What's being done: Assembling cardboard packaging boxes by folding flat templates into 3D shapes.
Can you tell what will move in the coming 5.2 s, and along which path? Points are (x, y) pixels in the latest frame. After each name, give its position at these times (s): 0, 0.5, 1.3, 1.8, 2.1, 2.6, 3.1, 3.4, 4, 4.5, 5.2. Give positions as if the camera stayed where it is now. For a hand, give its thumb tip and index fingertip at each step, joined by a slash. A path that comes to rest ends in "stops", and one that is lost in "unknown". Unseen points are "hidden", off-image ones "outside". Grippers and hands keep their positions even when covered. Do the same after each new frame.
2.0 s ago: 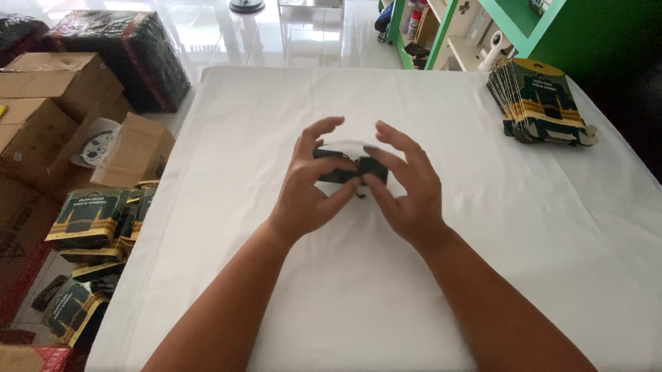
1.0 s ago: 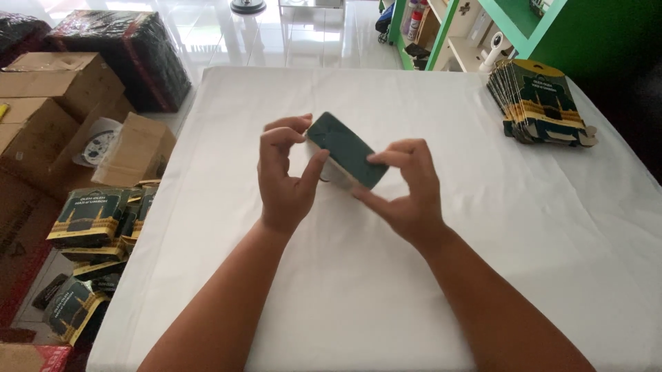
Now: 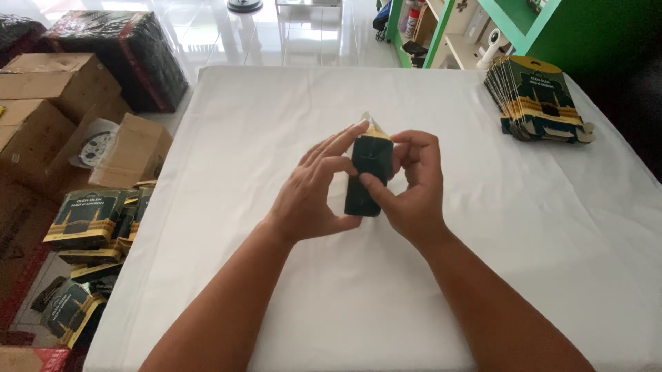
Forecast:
green and gold cardboard box: (369, 173) (368, 171) (360, 148) (357, 169) (356, 171) (351, 162) (366, 117) (349, 157) (342, 155) (355, 166) (345, 167)
left hand: (369, 211)/(358, 174) (368, 210)/(355, 172) (372, 199)/(339, 133) (354, 186)/(336, 144) (353, 191)/(338, 150) (346, 173)/(330, 141) (342, 158)/(304, 126) (355, 175)/(311, 112) (358, 183)/(313, 118) (369, 196)/(335, 129) (324, 150)/(310, 125)
right hand: (366, 175)/(399, 139) (374, 172)/(392, 137) (364, 179)/(393, 127) (367, 190)/(384, 132) (364, 187)/(378, 152) (365, 178)/(404, 126) (394, 149)/(428, 121) (393, 149)/(403, 130) (405, 152)/(400, 148) (389, 185)/(374, 147) (363, 173)/(358, 150)

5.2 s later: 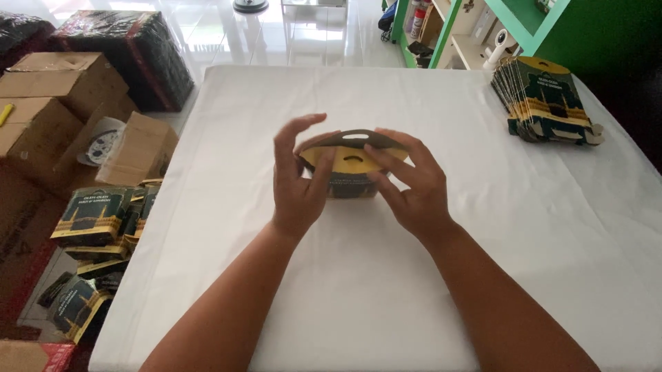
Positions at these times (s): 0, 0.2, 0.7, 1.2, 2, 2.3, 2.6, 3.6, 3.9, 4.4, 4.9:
green and gold cardboard box: (352, 165) (355, 164) (354, 163) (354, 168) (359, 172) (359, 171) (341, 156) (133, 209) stops
green and gold cardboard box: (554, 98) (554, 98) (554, 98) (554, 98) (554, 98) (554, 98) (554, 98) (554, 98) (554, 98) (560, 82) outside
left hand: (330, 148)/(317, 123) (349, 167)/(339, 160) (346, 168)/(332, 151) (344, 168)/(336, 157) (351, 166)/(352, 162) (357, 176)/(344, 143) (339, 197)/(317, 145) (311, 157)/(300, 134) (346, 188)/(340, 171) (348, 186)/(342, 171) (333, 159)/(339, 155)
right hand: (369, 172)/(364, 149) (371, 171)/(368, 150) (377, 166)/(380, 145) (376, 170)/(391, 150) (376, 161)/(382, 144) (384, 164)/(415, 124) (354, 184)/(360, 169) (341, 189)/(344, 167) (498, 91)/(504, 86) (543, 106)/(553, 99) (553, 68)/(562, 54)

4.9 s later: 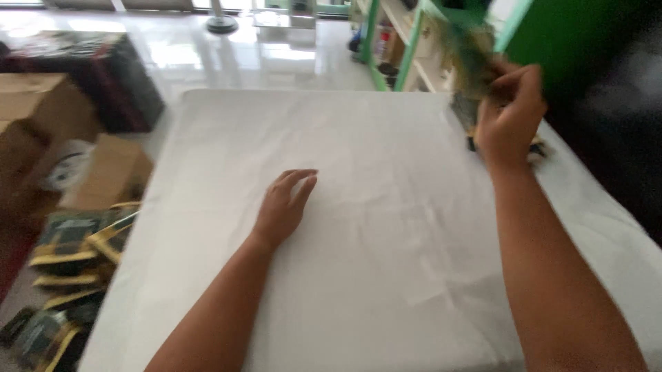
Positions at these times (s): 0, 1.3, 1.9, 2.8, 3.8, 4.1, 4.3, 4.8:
green and gold cardboard box: (468, 57) (313, 165) (318, 174) (322, 168) (331, 186) (324, 187) (322, 183) (329, 180)
left hand: (312, 178)/(317, 174) (324, 189)/(291, 154) (335, 200)/(296, 159) (348, 217)/(294, 130) (308, 193)/(315, 184) (301, 187)/(304, 184) (297, 170)/(302, 156) (336, 202)/(333, 183)
right hand: (495, 97)/(500, 86) (351, 182)/(345, 166) (357, 183)/(352, 166) (335, 197)/(328, 155) (342, 195)/(333, 183) (345, 194)/(346, 183) (355, 201)/(341, 178) (339, 203)/(345, 179)

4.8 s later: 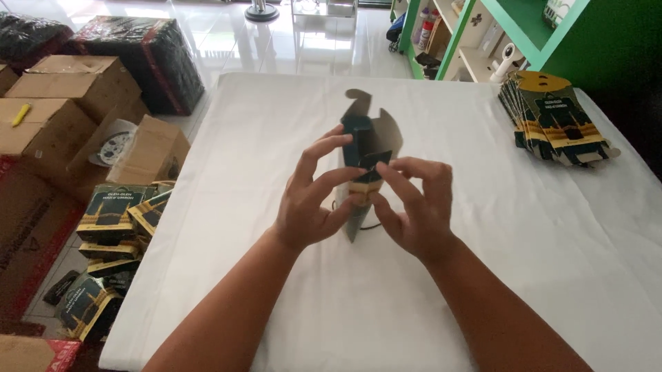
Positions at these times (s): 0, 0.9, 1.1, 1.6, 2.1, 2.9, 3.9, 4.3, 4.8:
green and gold cardboard box: (365, 167) (362, 166) (355, 158) (381, 157) (359, 166) (356, 159) (374, 172) (373, 172) (355, 170)
left hand: (366, 195)/(364, 174) (356, 202)/(322, 143) (326, 165)/(315, 119) (369, 195)/(356, 164) (357, 200)/(362, 174) (365, 192)/(339, 169) (358, 194)/(337, 186) (359, 193)/(338, 188) (344, 178)/(353, 163)
right hand: (369, 197)/(378, 171) (352, 214)/(381, 181) (371, 184)/(396, 164) (378, 180)/(368, 168) (371, 201)/(369, 186) (376, 210)/(355, 182) (373, 175)/(380, 184) (377, 177)/(383, 192) (374, 181)/(368, 155)

